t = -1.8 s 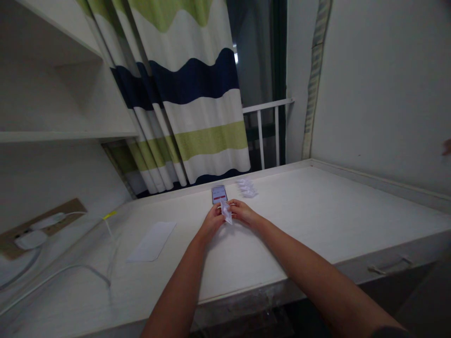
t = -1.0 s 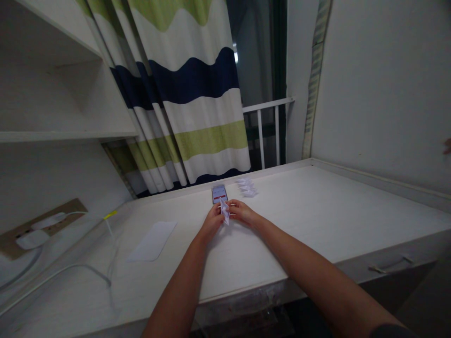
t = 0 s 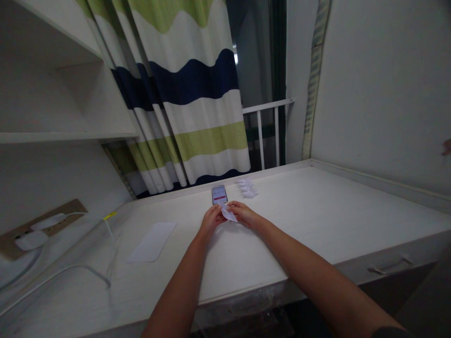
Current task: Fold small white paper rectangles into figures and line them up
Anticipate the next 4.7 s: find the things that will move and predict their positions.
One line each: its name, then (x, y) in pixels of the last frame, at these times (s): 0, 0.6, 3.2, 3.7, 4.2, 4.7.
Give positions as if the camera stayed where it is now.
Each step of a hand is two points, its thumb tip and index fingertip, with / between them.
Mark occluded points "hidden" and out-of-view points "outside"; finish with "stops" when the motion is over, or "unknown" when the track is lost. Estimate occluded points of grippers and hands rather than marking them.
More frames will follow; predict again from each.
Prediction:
folded white paper figure: (228, 214) (222, 206) (254, 200) stops
left hand: (223, 207)/(224, 207) (218, 206)/(215, 209) (217, 209)/(219, 210) (223, 210)/(223, 213) (244, 220)/(241, 228) (254, 233)/(252, 235)
right hand: (226, 209)/(227, 208) (230, 202)/(232, 202) (263, 194)/(261, 197) (258, 183)/(257, 184) (234, 190)/(228, 196) (239, 187)/(231, 192)

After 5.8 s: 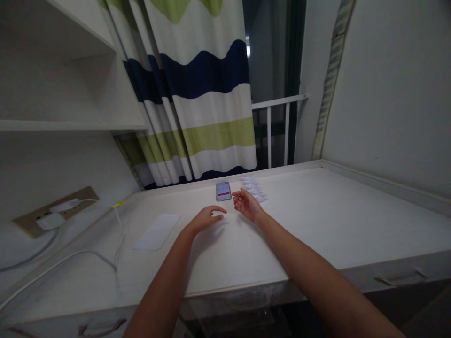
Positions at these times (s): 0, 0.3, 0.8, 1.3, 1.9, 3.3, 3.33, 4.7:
white paper rectangle: (158, 231) (158, 231) (164, 228) (162, 230) (155, 213) (225, 202) (225, 202) (226, 206)
left hand: (222, 218)/(225, 215) (182, 221)/(179, 218) (166, 222)/(167, 224) (165, 219)/(163, 223) (150, 205)/(150, 205) (218, 204)/(213, 203) (218, 204)/(214, 203) (225, 209)/(223, 207)
right hand: (239, 188)/(234, 194) (236, 192)/(231, 199) (232, 197)/(228, 205) (231, 199)/(227, 206) (230, 199)/(227, 205) (235, 203)/(233, 198) (235, 204)/(233, 198) (230, 206)/(234, 204)

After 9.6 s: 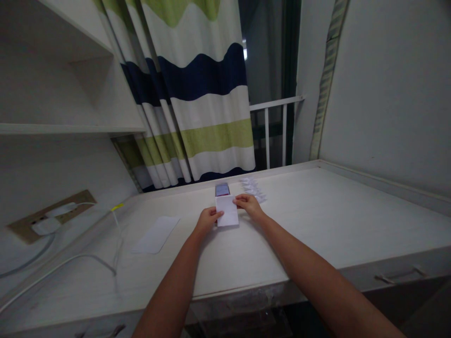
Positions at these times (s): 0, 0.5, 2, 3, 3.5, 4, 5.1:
left hand: (226, 213)/(226, 212) (227, 213)/(226, 214) (221, 207)/(223, 204) (218, 208)/(221, 210) (225, 211)/(220, 201) (225, 212)/(221, 202) (225, 209)/(224, 212)
right hand: (232, 201)/(235, 200) (234, 199)/(236, 199) (230, 208)/(233, 205) (233, 205)/(228, 207) (230, 211)/(228, 200) (230, 210)/(228, 202) (228, 209)/(232, 210)

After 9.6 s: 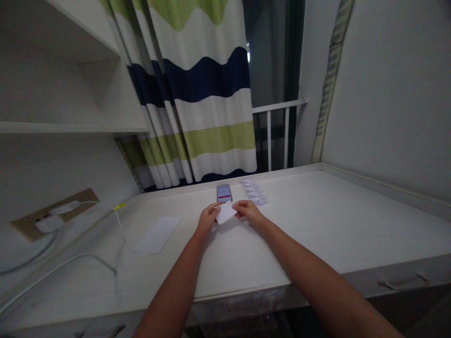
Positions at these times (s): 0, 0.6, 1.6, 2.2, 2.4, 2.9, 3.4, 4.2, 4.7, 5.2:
white paper rectangle: (225, 213) (225, 215) (225, 215) (227, 222) (227, 223) (225, 221) (225, 218) (227, 222) stops
left hand: (222, 208)/(222, 207) (225, 211)/(222, 210) (226, 210)/(224, 211) (219, 211)/(225, 211) (222, 210)/(225, 213) (223, 212)/(222, 209) (222, 209)/(220, 204) (224, 212)/(222, 215) stops
right hand: (231, 207)/(233, 210) (228, 212)/(227, 214) (230, 217)/(228, 214) (235, 215)/(230, 214) (235, 215)/(229, 214) (231, 214)/(230, 210) (230, 211)/(232, 208) (230, 214)/(228, 214) (229, 213)/(228, 215) (229, 213)/(224, 211)

